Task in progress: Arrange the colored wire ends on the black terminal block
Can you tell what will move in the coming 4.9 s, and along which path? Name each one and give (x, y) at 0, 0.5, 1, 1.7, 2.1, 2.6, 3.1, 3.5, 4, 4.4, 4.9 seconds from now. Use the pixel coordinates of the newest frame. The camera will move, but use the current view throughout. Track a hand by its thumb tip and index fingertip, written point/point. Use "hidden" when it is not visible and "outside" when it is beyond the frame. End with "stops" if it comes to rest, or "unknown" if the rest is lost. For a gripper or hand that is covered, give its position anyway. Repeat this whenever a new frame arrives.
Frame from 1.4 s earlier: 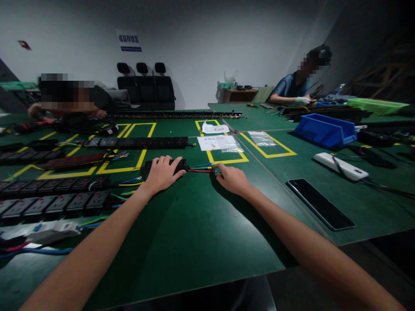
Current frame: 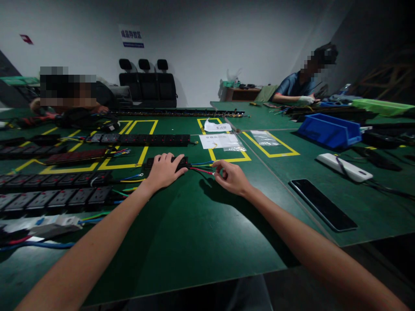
right hand: (216, 176)/(211, 169) (214, 178)/(210, 170) (213, 179)/(209, 171) (213, 176)/(213, 168) (211, 176)/(211, 172) (211, 177)/(210, 176) (207, 184)/(204, 183) (220, 170)/(217, 166) (214, 174)/(214, 171) (210, 177)/(210, 163) (213, 174)/(211, 165)

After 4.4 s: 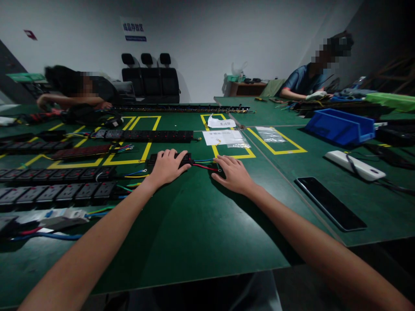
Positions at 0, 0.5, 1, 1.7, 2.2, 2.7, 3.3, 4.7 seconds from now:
right hand: (213, 173)/(213, 159) (216, 171)/(215, 162) (217, 171)/(217, 166) (215, 170)/(218, 169) (217, 167)/(218, 165) (218, 168)/(219, 166) (217, 170)/(222, 176) (221, 169)/(218, 162)

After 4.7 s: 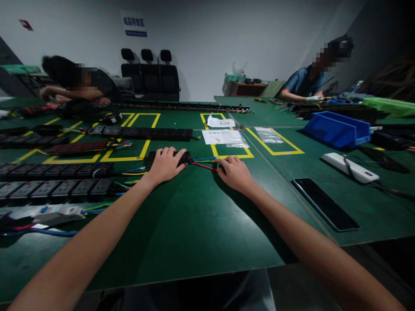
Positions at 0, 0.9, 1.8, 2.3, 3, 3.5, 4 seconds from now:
right hand: (219, 168)/(217, 161) (220, 166)/(217, 162) (220, 165)/(216, 161) (211, 173)/(216, 158) (216, 170)/(218, 164) (217, 167)/(218, 166) (220, 165)/(216, 165)

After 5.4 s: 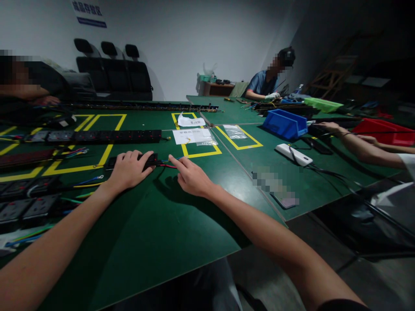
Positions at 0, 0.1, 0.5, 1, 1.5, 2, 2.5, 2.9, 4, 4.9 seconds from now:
right hand: (181, 174)/(167, 157) (183, 171)/(173, 153) (194, 166)/(188, 166) (190, 165)/(182, 158) (184, 171)/(174, 153) (192, 167)/(188, 163) (192, 167)/(188, 162) (191, 167)/(187, 155) (191, 168)/(188, 164) (189, 166)/(185, 163)

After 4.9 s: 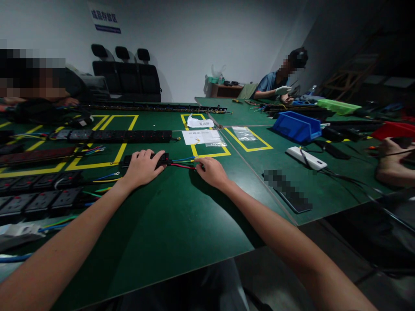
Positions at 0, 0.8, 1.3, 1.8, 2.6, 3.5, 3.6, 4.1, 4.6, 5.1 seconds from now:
right hand: (198, 166)/(193, 163) (192, 170)/(187, 168) (199, 163)/(196, 164) (196, 168)/(198, 173) (196, 163)/(194, 163) (192, 173)/(186, 159) (193, 169)/(188, 161) (194, 167)/(196, 159) (198, 163)/(202, 159) (194, 168)/(194, 153)

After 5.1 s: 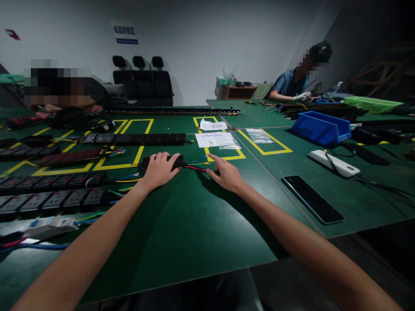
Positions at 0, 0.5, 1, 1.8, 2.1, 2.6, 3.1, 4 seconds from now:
right hand: (208, 170)/(208, 155) (205, 175)/(201, 157) (212, 168)/(211, 156) (214, 170)/(211, 167) (213, 171)/(211, 170) (213, 170)/(213, 162) (211, 171)/(208, 157) (210, 171)/(208, 159)

